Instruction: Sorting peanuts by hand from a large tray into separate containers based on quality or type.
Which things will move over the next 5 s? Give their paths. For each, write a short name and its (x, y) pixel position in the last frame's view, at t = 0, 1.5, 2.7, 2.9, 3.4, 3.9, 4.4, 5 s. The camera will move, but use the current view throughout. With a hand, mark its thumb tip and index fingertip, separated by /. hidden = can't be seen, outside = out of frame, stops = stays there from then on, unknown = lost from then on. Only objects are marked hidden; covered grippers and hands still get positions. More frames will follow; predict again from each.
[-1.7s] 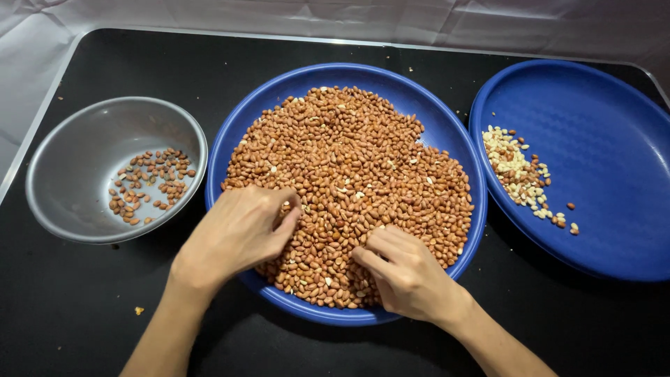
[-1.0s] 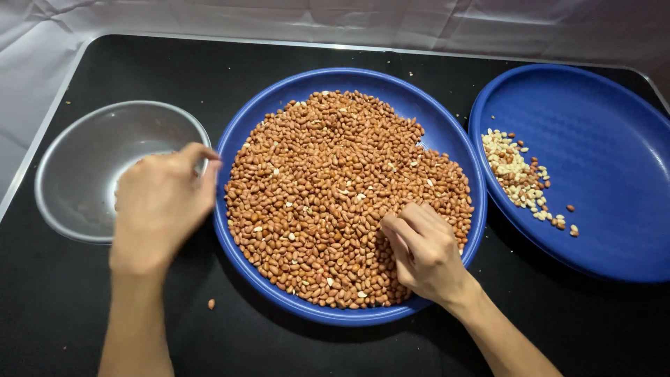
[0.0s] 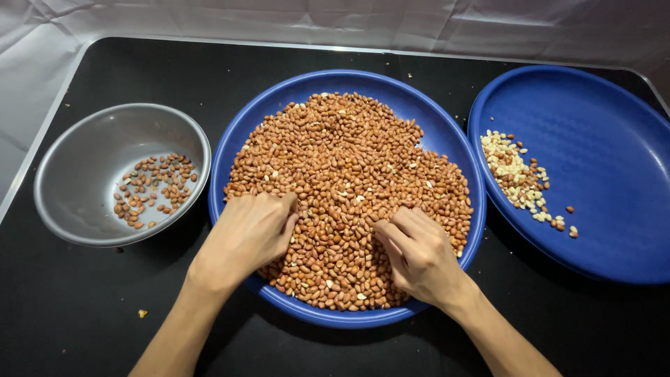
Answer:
left hand: (293, 219)/(289, 214) (336, 216)/(332, 208) (280, 188)/(289, 189) (290, 221)/(299, 213) (302, 206)/(306, 189) (303, 217)/(325, 201) (301, 213)/(330, 204) (335, 227)/(350, 213)
right hand: (380, 231)/(375, 236) (379, 231)/(373, 235) (379, 231)/(377, 230) (381, 232)/(378, 233) (380, 233)/(377, 232) (379, 232)/(376, 232) (426, 206)/(419, 204) (492, 169)/(492, 157)

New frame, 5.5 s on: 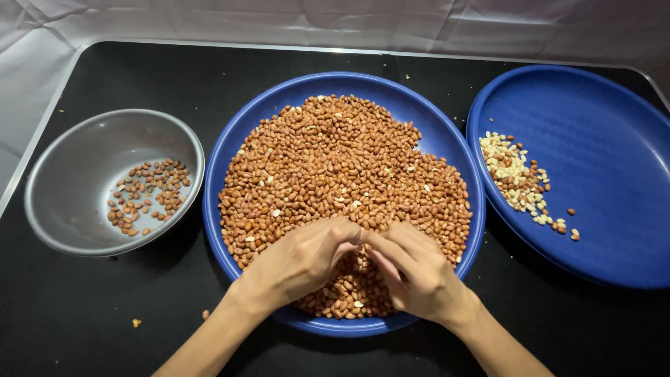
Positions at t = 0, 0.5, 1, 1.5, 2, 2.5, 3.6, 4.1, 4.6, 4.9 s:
small pale peanut piece: (361, 242) (364, 252) (517, 162) hidden hidden hidden hidden hidden hidden hidden
left hand: (354, 249)/(357, 241) (358, 253)/(362, 246) (327, 232)/(358, 236) (325, 231)/(358, 219) (320, 232)/(353, 215) (349, 240)/(362, 231) (164, 150)/(154, 159) (293, 200)/(294, 186) (272, 203)/(294, 191) (290, 203)/(298, 196)
right hand: (375, 253)/(362, 235) (372, 255)/(366, 247) (508, 164)/(513, 161) (427, 214)/(418, 206) (419, 217)/(414, 214) (417, 220)/(411, 216) (385, 238)/(386, 239) (395, 231)/(386, 231) (391, 234)/(382, 234) (391, 234)/(380, 234)

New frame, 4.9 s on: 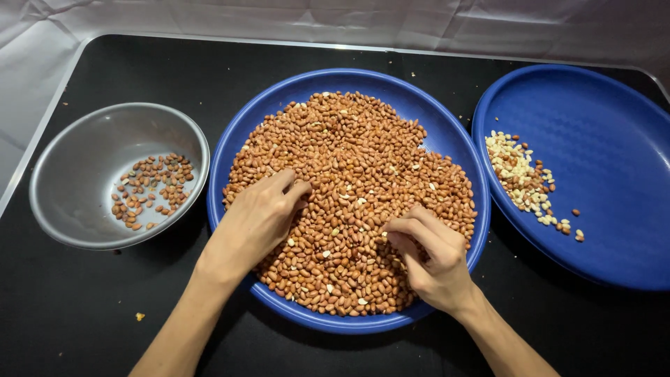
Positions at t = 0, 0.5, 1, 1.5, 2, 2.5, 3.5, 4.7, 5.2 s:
left hand: (294, 200)/(303, 193) (282, 202)/(309, 196) (307, 216)/(320, 212) (258, 181)/(257, 176) (216, 170)/(218, 143) (285, 217)/(289, 210) (234, 178)/(232, 157) (306, 212)/(307, 207) (171, 150)/(160, 152)
right hand: (396, 232)/(385, 232) (444, 195)/(435, 195) (540, 170)/(538, 154) (423, 201)/(428, 186) (421, 203)/(423, 193) (419, 201)/(421, 194) stops

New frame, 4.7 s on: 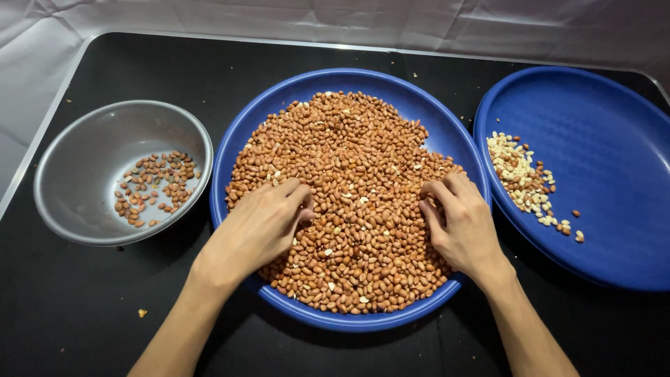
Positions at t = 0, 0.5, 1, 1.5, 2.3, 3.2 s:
left hand: (309, 211)/(310, 205) (176, 147)/(166, 149) (269, 212)/(277, 206) (283, 224)/(291, 221) (285, 226)/(297, 209) (306, 217)/(309, 210)

